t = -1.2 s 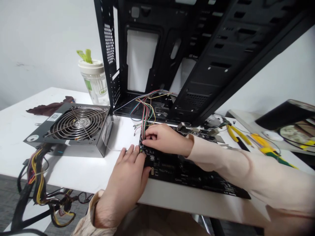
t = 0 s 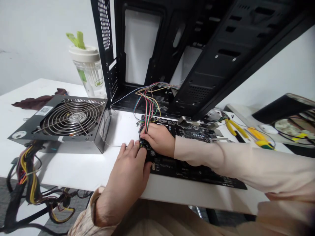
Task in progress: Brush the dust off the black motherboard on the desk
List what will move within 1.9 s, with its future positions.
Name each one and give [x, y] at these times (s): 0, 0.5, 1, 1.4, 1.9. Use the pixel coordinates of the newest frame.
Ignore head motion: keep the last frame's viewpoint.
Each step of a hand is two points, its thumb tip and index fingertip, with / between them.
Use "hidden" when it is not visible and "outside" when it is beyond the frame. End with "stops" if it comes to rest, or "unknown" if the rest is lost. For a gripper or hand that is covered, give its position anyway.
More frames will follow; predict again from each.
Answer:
left hand: [144, 161]/[145, 158] [145, 161]/[145, 157] [146, 160]/[145, 142] [148, 161]/[146, 144] [148, 160]/[145, 145]
right hand: [141, 133]/[141, 137] [139, 134]/[141, 136] [140, 137]/[143, 138] [141, 136]/[146, 138] [143, 128]/[146, 133]

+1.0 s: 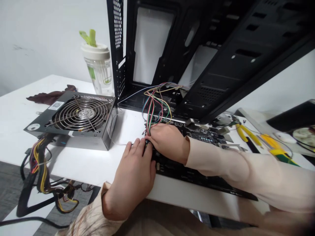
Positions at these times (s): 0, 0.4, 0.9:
right hand: [146, 137]/[149, 138] [146, 136]/[151, 138] [149, 128]/[152, 133]

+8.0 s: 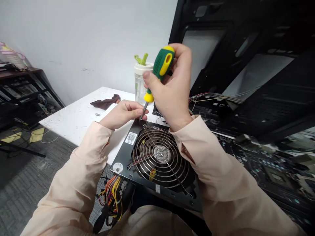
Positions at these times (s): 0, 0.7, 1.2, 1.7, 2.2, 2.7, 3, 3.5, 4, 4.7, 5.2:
green and yellow screwdriver: [157, 77] [149, 75] [144, 75] [142, 75] [142, 75] [135, 77] [141, 76] [137, 76] [137, 77] [137, 78] [135, 77]
left hand: [146, 112]/[146, 116] [144, 112]/[146, 116] [147, 116]/[141, 116] [145, 114]/[142, 115] [144, 114]/[142, 115] [144, 113]/[142, 114] [145, 112]/[141, 114] [144, 111]/[142, 113] [144, 111]/[143, 113] [141, 109]/[140, 115] [142, 111]/[140, 114]
right hand: [147, 75]/[164, 53] [142, 78]/[150, 47] [133, 81]/[141, 59] [129, 85]/[136, 79] [129, 85]/[132, 77] [136, 81]/[132, 77] [129, 82]/[134, 79] [135, 83]/[132, 76] unknown

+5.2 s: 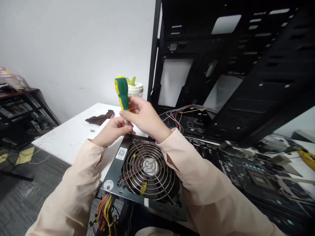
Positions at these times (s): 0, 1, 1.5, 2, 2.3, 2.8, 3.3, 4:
green and yellow screwdriver: [124, 100] [136, 98] [143, 81] [99, 136] [98, 138] [98, 136] [74, 150] [88, 141]
left hand: [133, 126]/[131, 129] [132, 125]/[133, 127] [133, 128]/[134, 126] [109, 132]/[116, 134] [104, 186]/[108, 181] [103, 189]/[116, 181] [108, 194]/[113, 181] [104, 187]/[113, 184]
right hand: [120, 111]/[121, 105] [130, 107]/[131, 100] [128, 90]/[135, 91] [86, 159]/[94, 141] [87, 159]/[97, 143] [79, 169]/[94, 143] [71, 183]/[70, 171] [67, 179]/[74, 140]

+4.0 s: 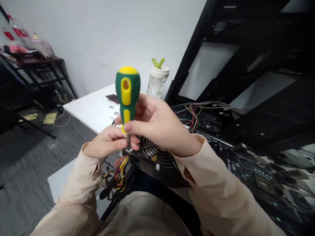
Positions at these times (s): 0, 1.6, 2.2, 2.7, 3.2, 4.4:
green and yellow screwdriver: [128, 105] [124, 103] [127, 100] [118, 101] [131, 102] [123, 99]
left hand: [130, 145]/[133, 147] [128, 139]/[135, 142] [133, 143]/[134, 145] [130, 142]/[134, 142] [132, 144]/[135, 144] [130, 140]/[133, 140]
right hand: [115, 128]/[115, 103] [120, 123]/[113, 99] [115, 126]/[121, 117] [118, 122]/[114, 109] [117, 128]/[124, 115] [115, 119]/[118, 114]

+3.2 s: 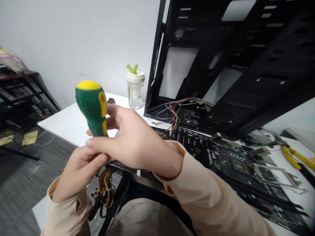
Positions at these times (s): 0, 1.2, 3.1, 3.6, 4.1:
green and yellow screwdriver: [95, 115] [88, 112] [99, 111] [93, 113] [104, 116]
right hand: [82, 145]/[90, 129] [81, 135]/[86, 129] [88, 139]/[94, 130] [89, 139]/[88, 126] [97, 142]/[85, 122]

